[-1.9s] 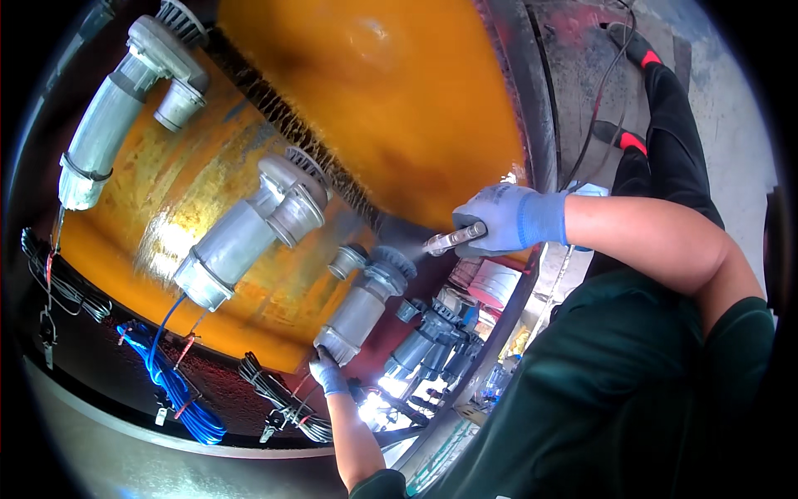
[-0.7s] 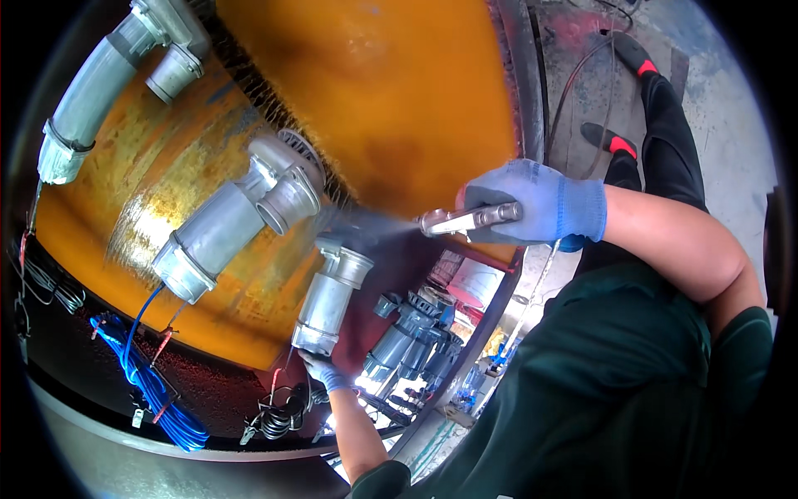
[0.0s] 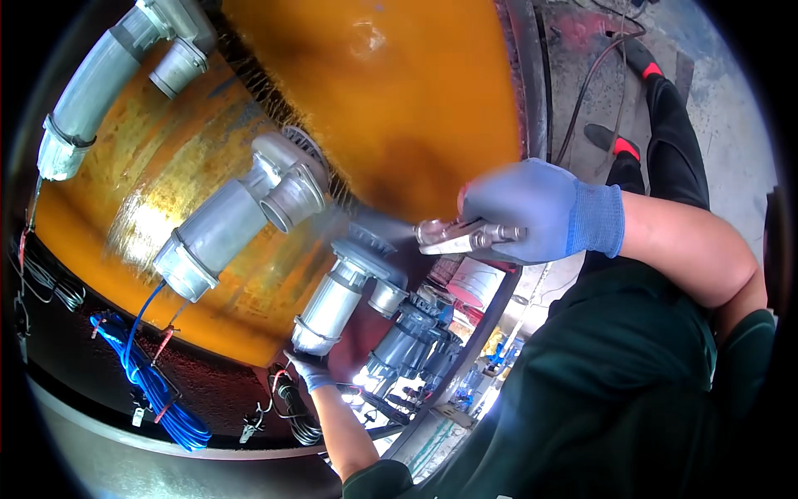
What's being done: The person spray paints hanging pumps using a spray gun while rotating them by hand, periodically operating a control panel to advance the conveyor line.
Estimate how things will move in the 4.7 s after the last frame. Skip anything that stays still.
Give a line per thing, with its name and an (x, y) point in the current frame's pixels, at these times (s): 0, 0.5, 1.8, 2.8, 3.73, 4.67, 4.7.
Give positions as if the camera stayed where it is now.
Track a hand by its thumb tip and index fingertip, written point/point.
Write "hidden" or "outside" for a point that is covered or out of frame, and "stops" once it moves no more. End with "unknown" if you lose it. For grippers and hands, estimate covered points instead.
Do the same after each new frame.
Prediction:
metal paint spray gun: (464, 237) (465, 260) (295, 378) (342, 354) (326, 338) (291, 356) (280, 353)
submersible pump with black cord: (339, 293) (335, 293) (365, 206) (359, 225) (355, 252) stops
coiled black power cord: (297, 407) (273, 382) (287, 388) (248, 396) (260, 420) (244, 402) (250, 401)
left hand: (283, 348)/(300, 327) (287, 343)/(293, 327) (233, 344)/(235, 350) (233, 402)/(226, 387) (278, 416)/(278, 407) (233, 397)/(226, 388) (231, 397)/(227, 386)
right hand: (491, 252)/(483, 232) (483, 268)/(481, 245) (311, 394)/(310, 378) (353, 365)/(337, 353) (340, 346)/(326, 331) (315, 375)/(312, 356) (304, 371)/(301, 352)

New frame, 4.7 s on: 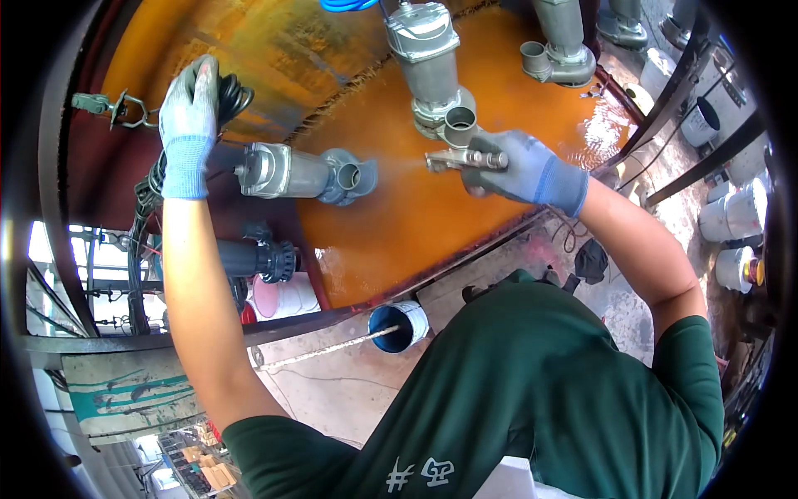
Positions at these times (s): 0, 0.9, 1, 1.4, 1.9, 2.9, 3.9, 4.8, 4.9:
metal paint spray gun: (464, 160) (405, 196) (418, 190) (391, 170) (290, 169) (540, 217) (511, 215) (417, 242) (416, 220)
submersible pump with black cord: (303, 175) (313, 171) (312, 170) (310, 165) (309, 172) (322, 172) (322, 172) (309, 180) (305, 182)
coiled black power cord: (231, 99) (170, 171) (169, 175) (184, 163) (193, 131) (165, 161) (165, 161) (181, 135) (190, 132)
left hand: (208, 67)/(203, 60) (152, 192)/(151, 180) (152, 189)/(151, 175) (146, 171)/(137, 154) (150, 183)/(150, 178) (286, 400)/(274, 402) (203, 423)/(187, 437) (149, 131)/(143, 107) (171, 130)/(168, 112)
right hand: (470, 184)/(478, 178) (416, 209)/(433, 204) (434, 204)/(450, 197) (397, 186)/(420, 174) (303, 184)/(319, 166) (535, 214)/(524, 217) (508, 218)/(497, 207) (422, 251)/(428, 245) (421, 238)/(427, 229)

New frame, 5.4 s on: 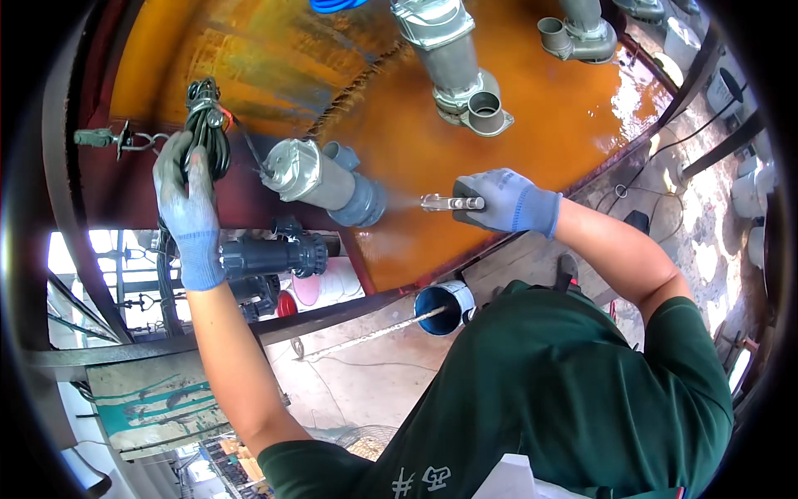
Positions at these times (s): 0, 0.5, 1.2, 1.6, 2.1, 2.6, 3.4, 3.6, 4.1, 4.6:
metal paint spray gun: (450, 203) (407, 136) (371, 105) (367, 133) (414, 215) (492, 178) (491, 150) (488, 187) (515, 179) (515, 168)
submersible pump with black cord: (324, 182) (328, 180) (339, 170) (326, 174) (332, 174) (335, 159) (320, 171) (319, 175) (321, 165) (320, 168)
coiled black power cord: (207, 127) (201, 132) (211, 127) (209, 169) (187, 189) (190, 173) (183, 177) (181, 179) (183, 168) (179, 160)
left hand: (199, 149)/(190, 136) (184, 188)/(178, 180) (164, 213)/(158, 207) (166, 185)/(172, 158) (170, 218)/(172, 211) (182, 214)/(181, 211) (180, 219)/(180, 214) (178, 227)/(177, 220) (176, 225)/(172, 220) (170, 226)/(165, 226)
right hand: (459, 212)/(468, 199) (417, 149)/(426, 134) (373, 119)/(394, 118) (378, 147)/(387, 148) (428, 228)/(435, 220) (499, 189)/(487, 171) (493, 170)/(495, 160) (497, 202)/(501, 193) (519, 196)/(521, 192) (516, 181)/(519, 183)

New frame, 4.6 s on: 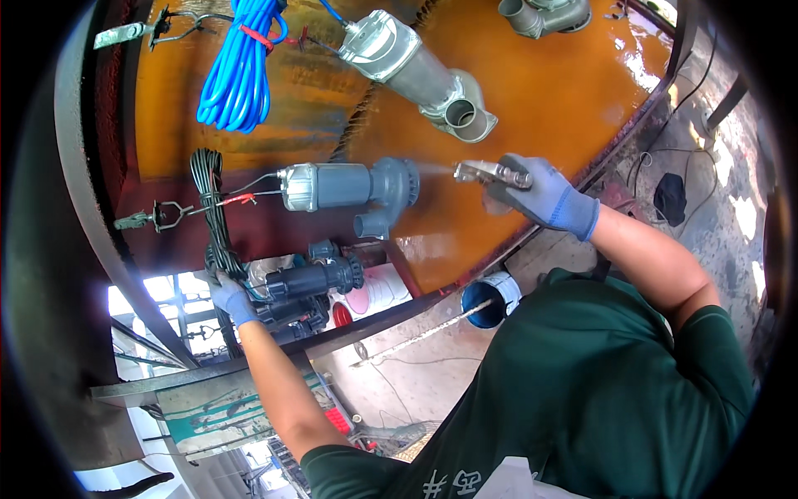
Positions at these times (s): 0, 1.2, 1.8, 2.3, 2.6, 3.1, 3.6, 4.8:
metal paint spray gun: (491, 175) (394, 224) (440, 251) (446, 174) (456, 155) (460, 205) (484, 192) (494, 183)
submersible pump with black cord: (349, 187) (343, 190) (345, 189) (352, 189) (355, 185) (357, 190) (352, 201) (352, 204)
coiled black power cord: (213, 212) (218, 204) (217, 201) (218, 197) (216, 192) (217, 186) (213, 186) (216, 168)
left hand: (216, 269)/(212, 269) (226, 259)/(221, 253) (227, 257)/(222, 251) (224, 257)/(219, 253) (214, 254)/(212, 249) (216, 244)/(212, 242) (204, 249)/(184, 249) (203, 150)/(187, 148)
right hand: (493, 189)/(500, 188) (400, 230)/(399, 207) (452, 255)/(450, 237) (453, 200)/(445, 184) (453, 182)/(446, 162) (465, 225)/(472, 204) (481, 215)/(488, 204) (495, 202)/(503, 195)

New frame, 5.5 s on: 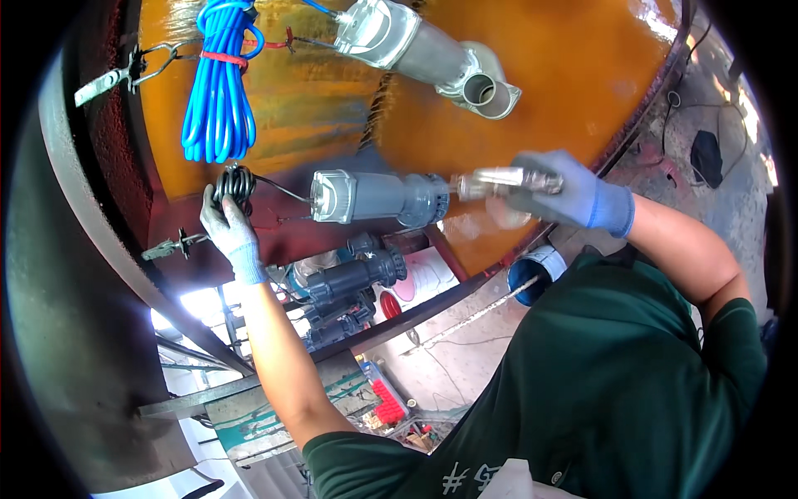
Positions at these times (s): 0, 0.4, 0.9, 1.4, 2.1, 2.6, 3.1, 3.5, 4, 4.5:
metal paint spray gun: (505, 182) (515, 199) (521, 174) (523, 198) (513, 202) (520, 186) (501, 219) (511, 230) (524, 228) (507, 221)
submersible pump with black cord: (377, 198) (386, 194) (392, 199) (385, 201) (387, 196) (386, 198) (373, 202) (380, 194) (381, 191) (389, 185)
coiled black power cord: (234, 188) (236, 196) (240, 218) (244, 227) (245, 232) (246, 232) (243, 236) (243, 224) (239, 236) (257, 254)
left hand: (223, 197)/(207, 189) (224, 215)/(209, 201) (228, 253)/(210, 234) (237, 286)/(225, 271) (248, 303)/(237, 291) (249, 304)/(240, 292) (244, 302)/(239, 295) (243, 282)/(229, 274) (244, 279)/(226, 276) (232, 264)/(215, 251)
right hand: (511, 206)/(516, 193) (522, 216)/(525, 200) (523, 196)/(527, 191) (527, 206)/(532, 194) (524, 225)/(527, 211) (524, 195)/(532, 185) (516, 233)/(517, 213) (523, 239)/(526, 227) (533, 235)/(537, 216) (526, 231)/(530, 215)

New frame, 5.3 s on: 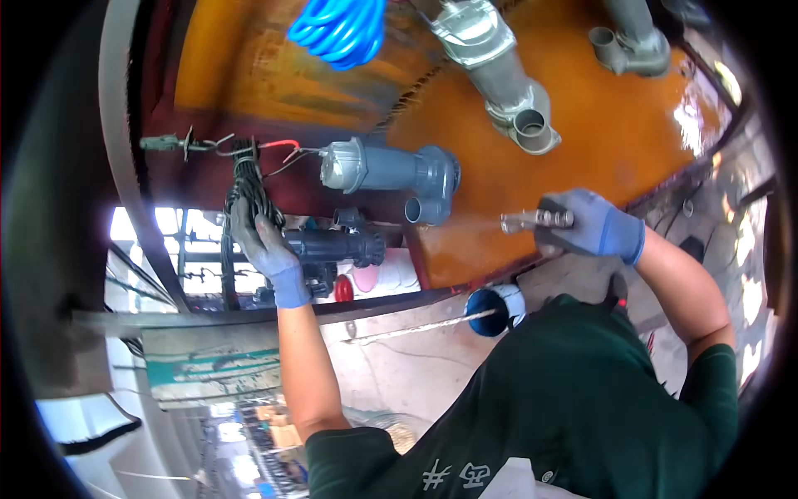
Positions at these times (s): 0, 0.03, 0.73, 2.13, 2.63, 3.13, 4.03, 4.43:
metal paint spray gun: (536, 221) (536, 222) (419, 132) (436, 82) (378, 135) (349, 173) (378, 184) (347, 126)
submersible pump with black cord: (389, 171) (385, 171) (342, 201) (365, 195) stops
coiled black power cord: (251, 181) (253, 185) (250, 162) (269, 149) stops
left hand: (261, 214)/(243, 200) (263, 213)/(246, 199) (260, 218)/(240, 213) (496, 360)/(500, 360) (501, 367)/(505, 368) (502, 363)/(505, 365) (501, 356)/(507, 357) (439, 303)/(446, 302)
right hand: (547, 229)/(551, 220) (545, 237)/(550, 224) (432, 143)/(415, 132) (455, 106)/(446, 80) (400, 158)/(409, 124) (362, 198)/(373, 165) (394, 212)/(393, 181) (350, 150)/(348, 126)

